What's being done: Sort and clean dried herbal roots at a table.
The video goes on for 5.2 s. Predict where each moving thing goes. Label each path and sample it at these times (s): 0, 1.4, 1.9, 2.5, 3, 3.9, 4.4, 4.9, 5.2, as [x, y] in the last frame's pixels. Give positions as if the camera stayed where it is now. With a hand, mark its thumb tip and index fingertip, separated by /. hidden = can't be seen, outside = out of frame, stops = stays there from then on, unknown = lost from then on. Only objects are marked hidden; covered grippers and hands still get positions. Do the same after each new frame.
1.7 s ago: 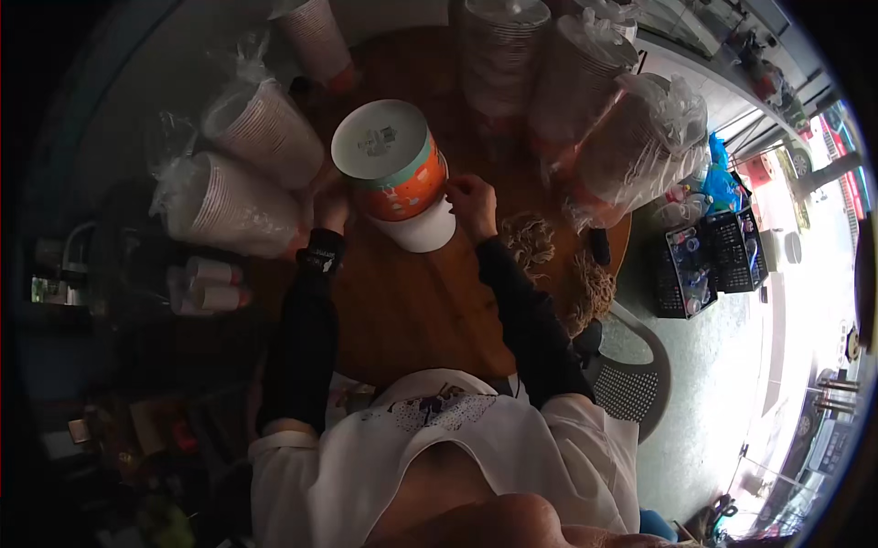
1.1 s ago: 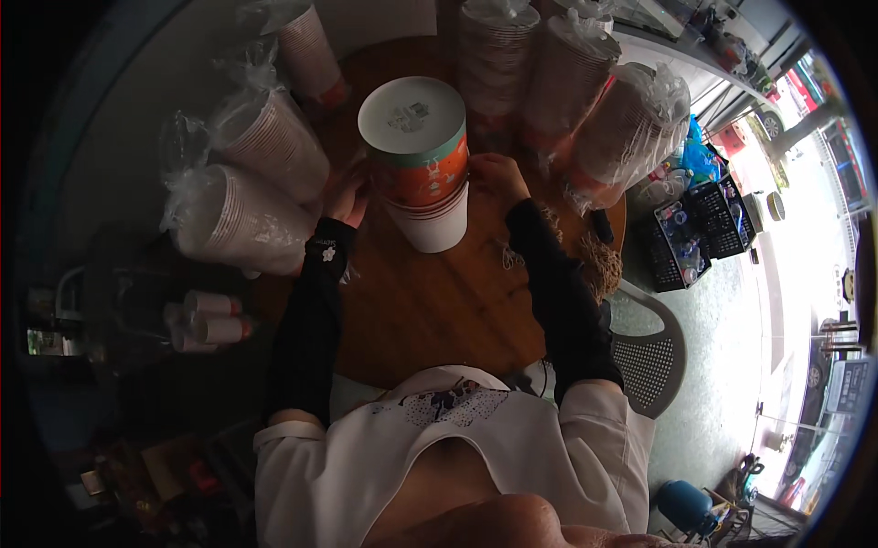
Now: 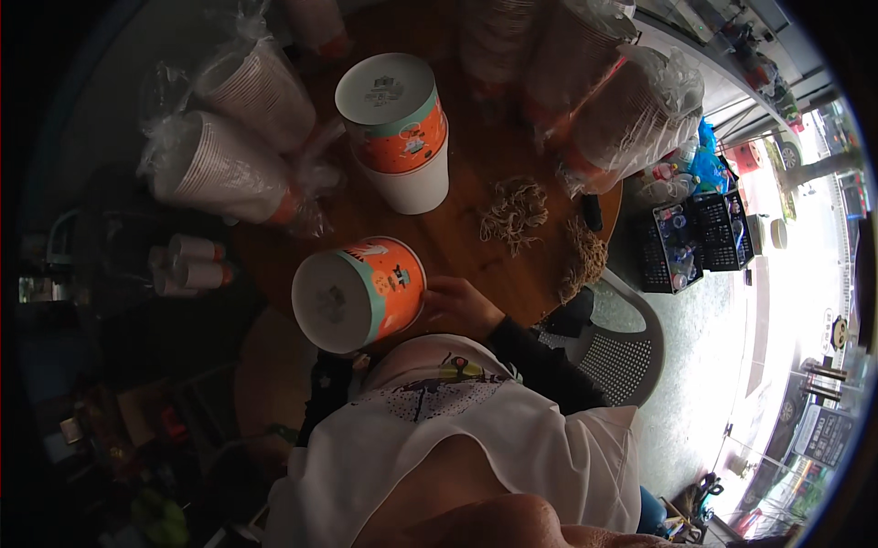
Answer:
orange and teal paper bucket: [357, 292] [420, 294] stops
bundle of tan root strands: [514, 215] [514, 215] [514, 215] [498, 241] [495, 255] [461, 167] [431, 260] [411, 249] [456, 264]
left hand: [340, 276]/[347, 260] [387, 280]/[387, 271] [392, 291]/[389, 280] [385, 286]/[380, 278] [377, 294]/[369, 282] [492, 209]/[485, 180] [394, 197]/[427, 197] [327, 192]/[343, 187] [370, 206]/[383, 213]
right hand: [434, 289]/[422, 282] [475, 267]/[474, 267] [506, 236]/[511, 227] [499, 262]/[502, 253] [530, 201]/[538, 209] [487, 180]/[485, 165] [467, 250]/[451, 234] [471, 284]/[462, 278] [517, 291]/[507, 296]

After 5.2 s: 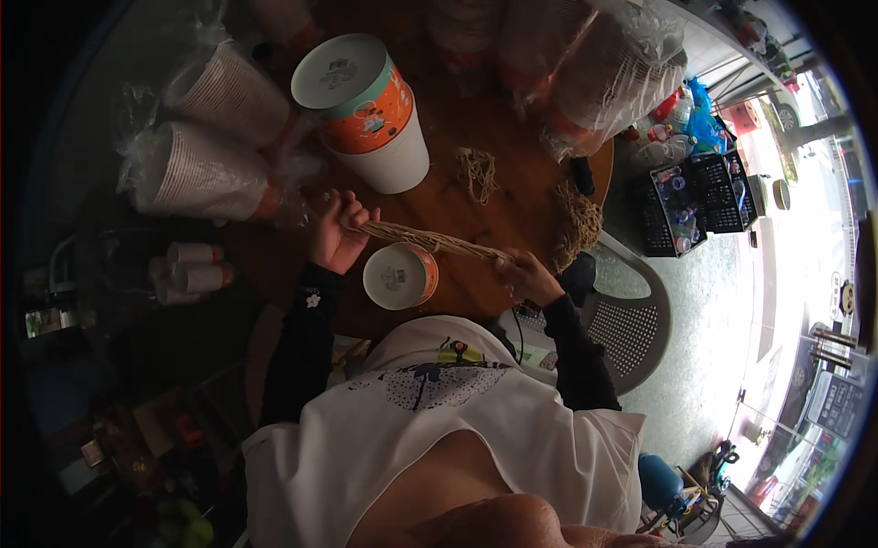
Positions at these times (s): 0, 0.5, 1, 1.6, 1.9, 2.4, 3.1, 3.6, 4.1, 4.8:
bundle of tan root strands: [428, 240] [468, 234] [475, 221] [475, 221] [475, 221] [475, 221] [458, 231] [455, 230] [505, 236] [586, 155]
small bunch of tan root strands: [475, 174] [475, 174] [475, 174] [499, 154] [486, 187] [482, 200] hidden hidden hidden hidden
left hand: [337, 192]/[350, 197] [411, 210]/[403, 212] [426, 218]/[426, 215] [496, 174]/[509, 149] [444, 193]/[466, 211] [409, 191]/[417, 205] [407, 231]/[404, 214] [480, 255]/[486, 272] [486, 200]/[486, 208] [430, 202]/[432, 205]
right hand: [499, 263]/[490, 269] [510, 213]/[509, 206] [469, 158]/[474, 154] [541, 106]/[529, 101] [580, 135]/[566, 134] [571, 197]/[565, 200] [507, 254]/[515, 230] [493, 275]/[501, 268] [520, 296]/[520, 280] [539, 142]/[534, 127]

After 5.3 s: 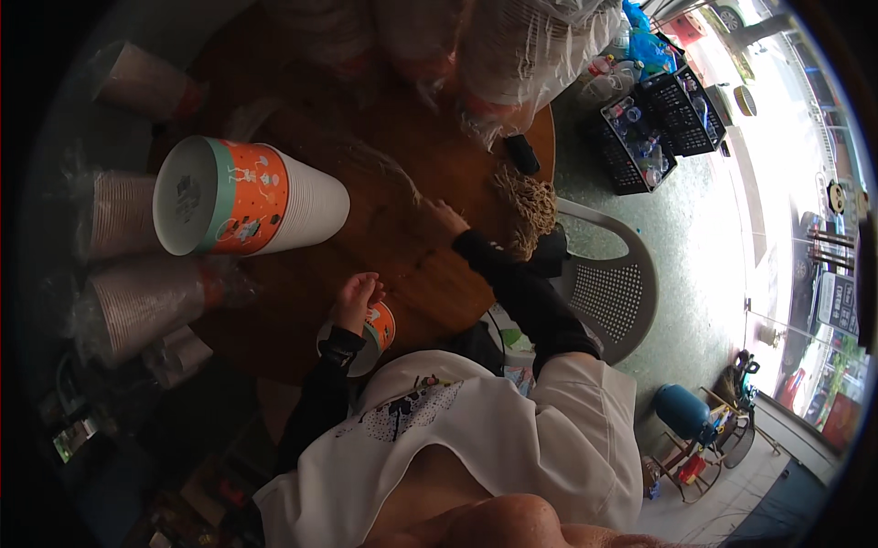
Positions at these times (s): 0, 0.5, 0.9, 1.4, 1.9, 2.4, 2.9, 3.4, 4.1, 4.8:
orange and teal paper bucket: [368, 337] [368, 337] [368, 337] [368, 337] [368, 337] [336, 326] [332, 332] [323, 340] stops
bundle of tan root strands: [391, 169] [406, 196] [406, 196] [406, 196] [404, 157] [413, 148] stops
large tangle of tan root strands: [527, 208] [514, 211] [517, 205] [479, 253] [471, 260] [459, 246] [377, 238] [377, 238] [379, 226] [418, 275]
small black device: [521, 153] [521, 153] [521, 153] [521, 153] [521, 153] [521, 153] [521, 153] [531, 136] hidden hidden
left hand: [371, 278]/[377, 278] [314, 334]/[307, 328] [331, 335]/[322, 327] [302, 333]/[283, 326] [310, 345]/[293, 333] [347, 327]/[318, 302] [333, 340]/[305, 320] [347, 343]/[326, 326] [388, 261]/[370, 246] [413, 322]/[413, 311]
right hand: [421, 218]/[420, 207] [519, 199]/[538, 178] [513, 225]/[525, 208] [416, 228]/[432, 212] [433, 160]/[443, 147] [466, 282]/[477, 244] [446, 215]/[442, 202] [529, 130]/[539, 130] [519, 150]/[517, 147] [449, 235]/[441, 231]

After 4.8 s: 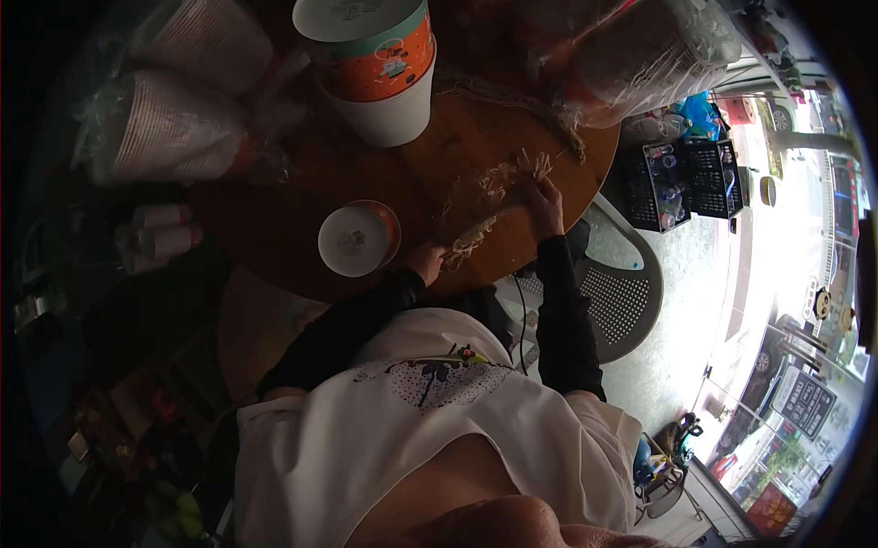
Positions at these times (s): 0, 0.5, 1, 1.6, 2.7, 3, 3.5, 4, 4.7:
large tangle of tan root strands: [483, 208] [504, 194] [488, 182] [492, 171] [491, 181] [487, 185] [508, 184] [523, 187] [507, 179]
left hand: [445, 258]/[448, 247] [457, 263]/[462, 252] [453, 212]/[454, 208] [458, 133]/[452, 140] [447, 179]/[451, 181] [429, 184]/[432, 186] [465, 176]/[466, 166] [518, 151]/[521, 162] [407, 170]/[418, 179]
right hand: [531, 181]/[524, 176] [510, 134]/[505, 123] [507, 185]/[510, 175] [506, 225]/[506, 206] [514, 145]/[511, 142] [575, 129]/[565, 130] [581, 142]/[573, 146] [573, 144]/[564, 147] [640, 193]/[639, 194]

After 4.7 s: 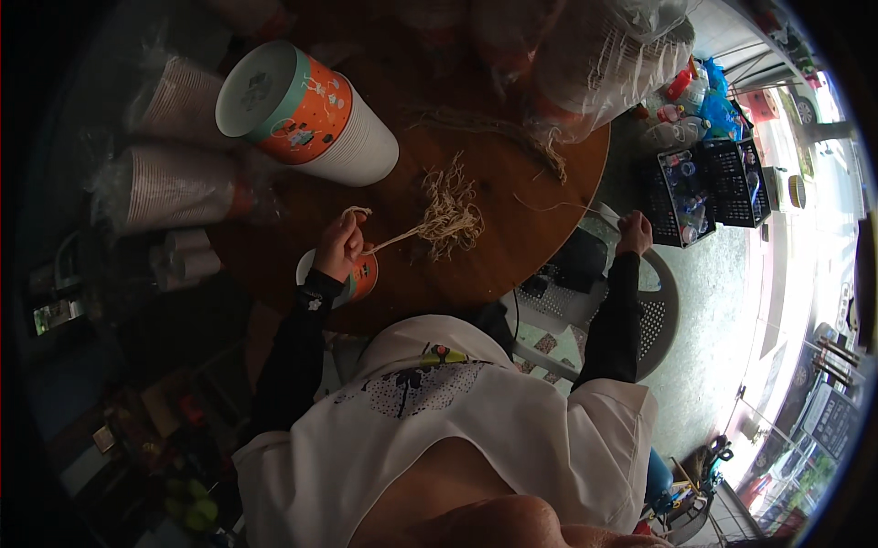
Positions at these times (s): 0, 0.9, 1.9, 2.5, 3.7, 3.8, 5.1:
large tangle of tan root strands: [446, 215] [437, 224] [418, 222] [384, 218] [406, 217] [401, 215] [386, 223]
left hand: [355, 214]/[368, 220] [352, 189]/[368, 186] [377, 200]/[390, 221] [346, 199]/[363, 209] [264, 202]/[275, 199] [256, 205]/[267, 201] [241, 238]/[259, 239]
right hand: [634, 209]/[633, 210] [453, 193]/[447, 190] [489, 218]/[492, 211] [403, 226]/[407, 203] [496, 216]/[496, 209] [501, 215]/[501, 209] [474, 192]/[470, 188]

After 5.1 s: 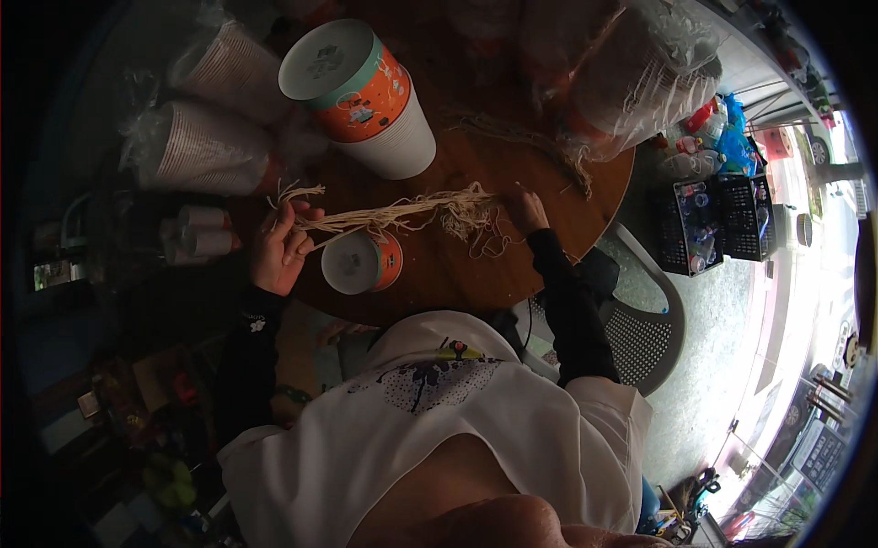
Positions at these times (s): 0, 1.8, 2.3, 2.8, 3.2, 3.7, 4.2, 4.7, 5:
large tangle of tan root strands: [425, 212] [313, 170] [298, 151] [269, 112] [307, 107] [248, 95] [346, 107] [348, 141] [315, 142]
right hand: [506, 197]/[502, 193] [547, 222]/[546, 218] [504, 216]/[498, 207] [478, 194]/[430, 225] [514, 242]/[509, 248] [542, 233]/[535, 235] [436, 177]/[424, 182] [519, 219]/[511, 221] [538, 233]/[534, 243]

